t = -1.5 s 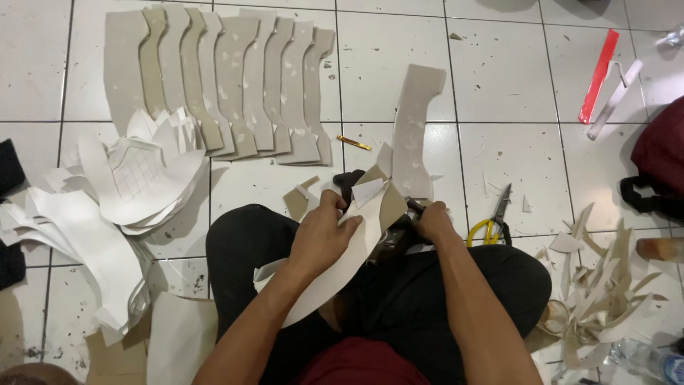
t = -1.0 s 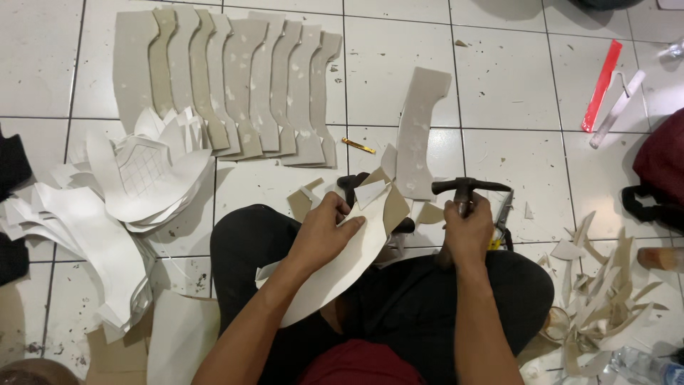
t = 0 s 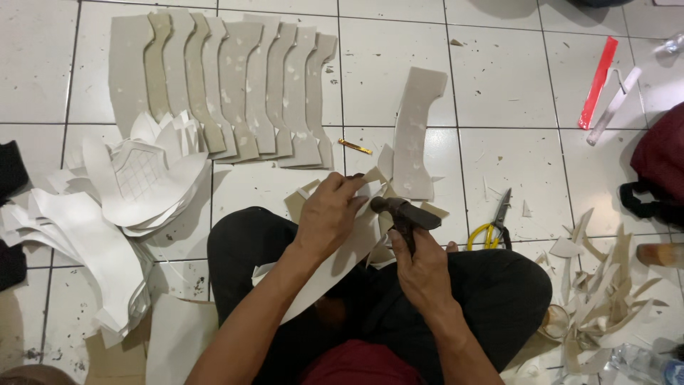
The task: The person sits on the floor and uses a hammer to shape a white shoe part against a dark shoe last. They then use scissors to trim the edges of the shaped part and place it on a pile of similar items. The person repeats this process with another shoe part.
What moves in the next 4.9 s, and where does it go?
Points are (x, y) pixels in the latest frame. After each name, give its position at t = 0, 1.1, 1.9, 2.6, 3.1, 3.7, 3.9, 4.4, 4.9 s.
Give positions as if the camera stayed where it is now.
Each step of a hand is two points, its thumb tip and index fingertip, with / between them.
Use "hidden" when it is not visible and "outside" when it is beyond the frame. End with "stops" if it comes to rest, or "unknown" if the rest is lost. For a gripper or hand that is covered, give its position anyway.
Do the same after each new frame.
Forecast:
dark hammer with wooden handle: (405, 222) (430, 212) (405, 211) (390, 222) (390, 221) (399, 219) (395, 212) (385, 218) (382, 225)
white shoe upper with tan lining: (340, 255) (337, 248) (336, 252) (339, 258) (354, 245) stops
left hand: (363, 196)/(361, 183) (366, 198)/(365, 183) (354, 206)/(352, 185) (349, 221)/(341, 208) (352, 218)/(354, 206) (351, 215)/(361, 205) (351, 217)/(359, 207) (347, 217)/(357, 209) (347, 219)/(353, 220)
right hand: (394, 230)/(400, 220) (415, 214)/(425, 205) (380, 218)/(387, 195) (376, 230)/(382, 205) (373, 221)/(391, 195) (378, 229)/(388, 199) (380, 227)/(390, 196) (378, 230)/(385, 202) (368, 232)/(375, 216)

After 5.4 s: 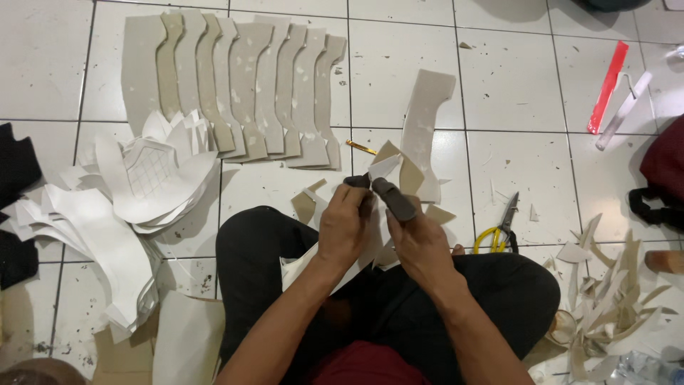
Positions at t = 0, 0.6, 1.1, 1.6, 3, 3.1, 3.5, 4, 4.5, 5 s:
dark hammer with wooden handle: (398, 207) (398, 209) (395, 221) (407, 202) (389, 219) (393, 212) (398, 199) (390, 215) (394, 219) (397, 205)
white shoe upper with tan lining: (369, 235) (364, 238) (361, 240) (374, 223) (370, 229) (370, 228) (375, 220) (372, 222) (374, 220) (378, 216)
left hand: (364, 202)/(369, 196) (365, 210)/(360, 207) (359, 216)/(355, 215) (372, 196)/(368, 194) (367, 212)/(356, 217) (368, 206)/(362, 208) (362, 208)/(365, 203) (360, 214)/(363, 208) (362, 221)/(356, 217) (362, 215)/(369, 201)
right hand: (386, 218)/(397, 212) (386, 217)/(397, 209) (379, 230)/(387, 221) (384, 218)/(393, 213) (381, 227)/(386, 230) (381, 221)/(394, 225) (383, 208)/(398, 211) (383, 223)/(393, 227) (382, 226)/(391, 229) (388, 212)/(400, 217)

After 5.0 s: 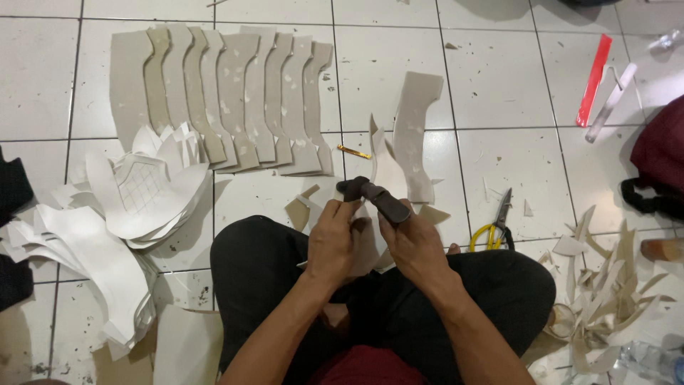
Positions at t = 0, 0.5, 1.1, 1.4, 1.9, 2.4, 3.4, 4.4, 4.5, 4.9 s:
dark hammer with wooden handle: (389, 209) (393, 221) (388, 226) (387, 223) (379, 236) (394, 211) (379, 232) (383, 231) (383, 226) (400, 214)
white shoe upper with tan lining: (371, 220) (371, 223) (368, 227) (368, 228) (381, 207) (375, 218) (383, 205) (385, 200) (385, 200) (379, 209)
left hand: (355, 220)/(361, 206) (367, 217)/(358, 218) (365, 225)/(354, 226) (359, 232)/(352, 228) (353, 233)/(347, 242) (362, 218)/(361, 208) (360, 230)/(354, 230) (359, 223)/(354, 229) (362, 228)/(354, 232) (374, 209)/(367, 213)
right hand: (380, 216)/(393, 220) (384, 234)/(391, 238) (379, 235)/(389, 240) (379, 233)/(391, 237) (375, 248)/(383, 245) (384, 215)/(395, 216) (377, 243)/(386, 242) (375, 243)/(386, 237) (376, 239)/(387, 238) (379, 230)/(391, 232)

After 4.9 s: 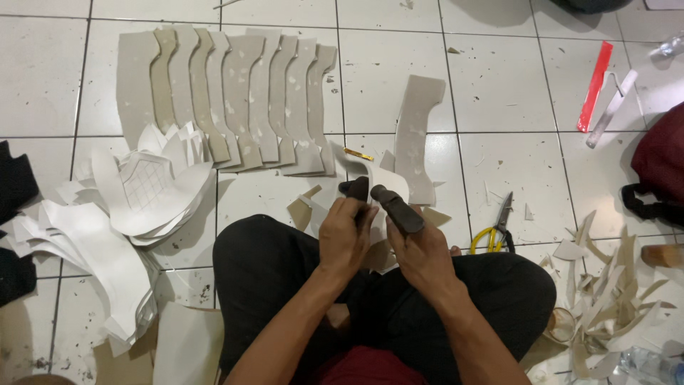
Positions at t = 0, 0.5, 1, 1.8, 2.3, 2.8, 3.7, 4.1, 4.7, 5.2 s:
dark hammer with wooden handle: (401, 214) (405, 219) (393, 219) (391, 221) (388, 234) (398, 237) (426, 211) (463, 209) (436, 216) (499, 271)
white shoe upper with tan lining: (381, 209) (380, 209) (385, 194) (388, 194) (387, 198) (388, 199) (379, 211) (385, 211) (431, 295) (476, 319)
left hand: (375, 209)/(368, 212) (376, 222)/(365, 217) (370, 226)/(358, 220) (364, 232)/(359, 222) (365, 233)/(356, 223) (366, 235)/(357, 228) (366, 236)/(343, 222) (364, 227)/(355, 226) (407, 303)/(393, 291) outside/(475, 381)
right hand: (380, 229)/(392, 232) (394, 222)/(406, 230) (382, 227)/(391, 230) (385, 232)/(397, 238) (382, 244)/(395, 245) (386, 242)/(394, 237) (404, 222)/(413, 229) (461, 197)/(453, 205) (448, 202)/(449, 190) (446, 287)/(439, 265)

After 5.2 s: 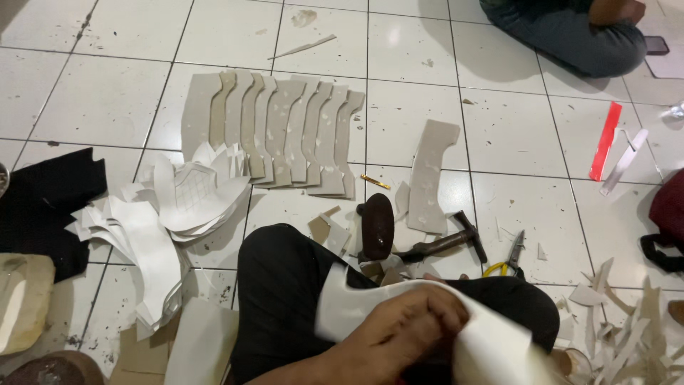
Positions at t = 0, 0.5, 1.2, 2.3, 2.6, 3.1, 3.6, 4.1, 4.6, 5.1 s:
white shoe upper with tan lining: (470, 319) (449, 297) (408, 308) (419, 310) (420, 301) (419, 309) (419, 310) (421, 315) (421, 310) (429, 306)
left hand: (434, 321)/(452, 330) (420, 342)/(413, 313) (374, 295)/(369, 308) (413, 335)/(403, 304) (412, 321)/(406, 302) (412, 329)/(405, 306) (411, 325)/(400, 312) (410, 328)/(400, 319) (401, 322)/(391, 323) (404, 318)/(408, 298)
right hand: (451, 306)/(445, 284) (447, 333)/(426, 307) (429, 324)/(434, 297) (424, 327)/(433, 298) (424, 325)/(435, 288) (424, 333)/(438, 297) (435, 333)/(436, 294) (430, 341)/(436, 306) (458, 337)/(450, 292) (450, 324)/(458, 296)

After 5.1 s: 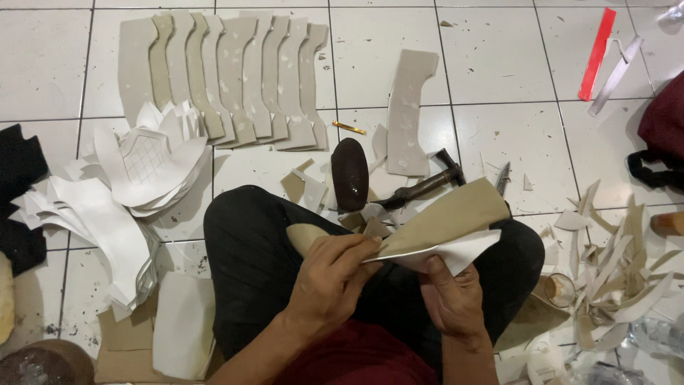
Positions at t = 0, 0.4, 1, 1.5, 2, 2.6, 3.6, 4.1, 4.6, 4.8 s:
white shoe upper with tan lining: (406, 246) (403, 248) (402, 268) (400, 253) (399, 251) (400, 255) (388, 254) (391, 262) stops
left hand: (378, 261)/(379, 240) (378, 257)/(370, 254) (376, 285)/(388, 265) (379, 247)/(370, 246) (394, 265)/(388, 248) (389, 260)/(389, 255) (388, 243)/(371, 195) (397, 268)/(393, 251) (393, 269)/(402, 257) (410, 273)/(413, 257)
right hand: (431, 261)/(438, 232) (424, 265)/(426, 239) (420, 266)/(443, 226) (414, 269)/(419, 249) (420, 257)/(428, 226) (422, 272)/(435, 256) (414, 256)/(423, 252) (423, 257)/(434, 230) (420, 258)/(435, 248) (415, 260)/(431, 251)

